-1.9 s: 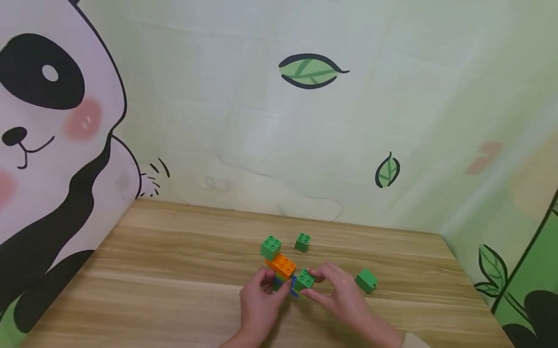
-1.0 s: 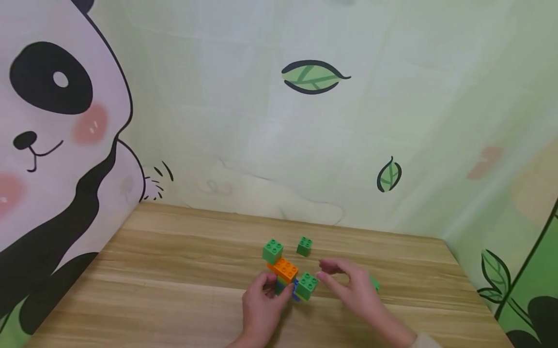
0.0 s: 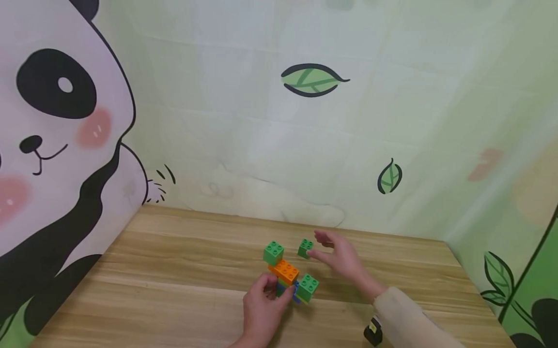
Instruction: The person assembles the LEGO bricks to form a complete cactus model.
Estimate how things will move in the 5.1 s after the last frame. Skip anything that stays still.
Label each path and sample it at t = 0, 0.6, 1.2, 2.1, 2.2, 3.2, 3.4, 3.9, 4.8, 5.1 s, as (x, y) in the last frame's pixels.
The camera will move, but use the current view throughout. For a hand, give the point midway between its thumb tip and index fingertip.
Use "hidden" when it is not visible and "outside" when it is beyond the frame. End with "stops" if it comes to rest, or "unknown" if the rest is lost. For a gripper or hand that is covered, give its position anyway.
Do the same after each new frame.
green square LEGO brick: (306, 248) (306, 248) (305, 247) (311, 247) (312, 246) (303, 257) (302, 257) (301, 260) (296, 261) (294, 262)
right hand: (304, 236) (299, 238) (298, 240) (304, 240) (305, 238) (296, 248) (295, 250) (293, 255) (289, 256) (288, 258)

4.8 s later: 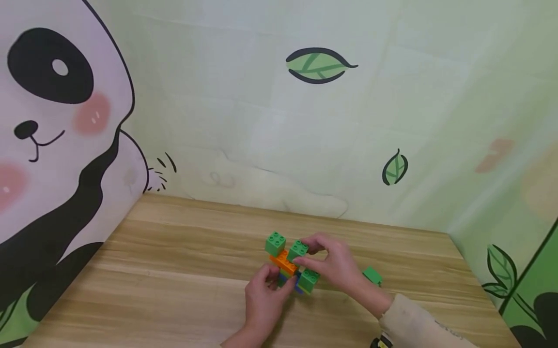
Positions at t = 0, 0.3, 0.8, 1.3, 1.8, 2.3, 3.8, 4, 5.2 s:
right hand: (291, 246) (290, 248) (289, 251) (290, 249) (290, 249) (291, 247) (361, 261) stops

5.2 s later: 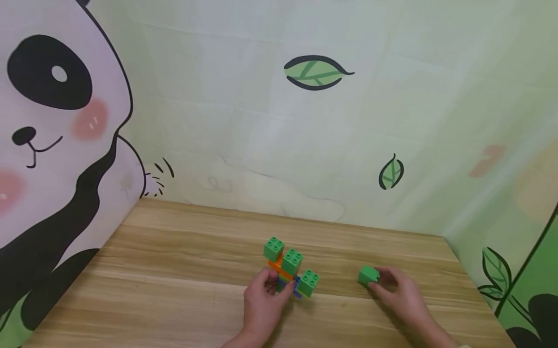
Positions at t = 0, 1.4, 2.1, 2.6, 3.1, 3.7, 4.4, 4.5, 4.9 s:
green square LEGO brick: (369, 276) (353, 283) (350, 282) (351, 282) (350, 275) (330, 250) (309, 246) (306, 246) (300, 246)
right hand: (360, 268) (340, 270) (341, 265) (340, 269) (338, 263) (321, 241) (302, 237) (299, 237) (293, 238)

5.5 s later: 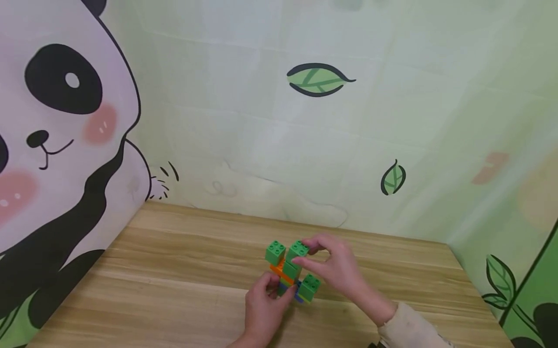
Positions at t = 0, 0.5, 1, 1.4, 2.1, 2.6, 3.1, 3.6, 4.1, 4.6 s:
left hand: (286, 275) (285, 275) (286, 275) (285, 275) (285, 276) (274, 274) (264, 249) stops
right hand: (292, 247) (290, 248) (290, 250) (289, 249) (291, 245) (306, 254) (311, 268) (312, 273) (310, 275) (307, 273)

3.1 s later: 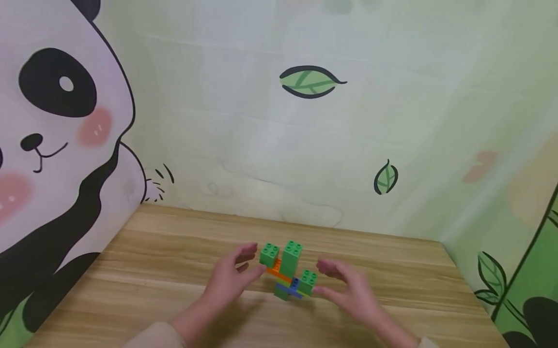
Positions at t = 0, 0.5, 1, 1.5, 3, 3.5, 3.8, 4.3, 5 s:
green square LEGO brick: (289, 267) (289, 267) (288, 267) (288, 265) (284, 254) (284, 257) stops
green square LEGO brick: (292, 251) (292, 251) (291, 252) (291, 249) (286, 238) (285, 242) (285, 243) stops

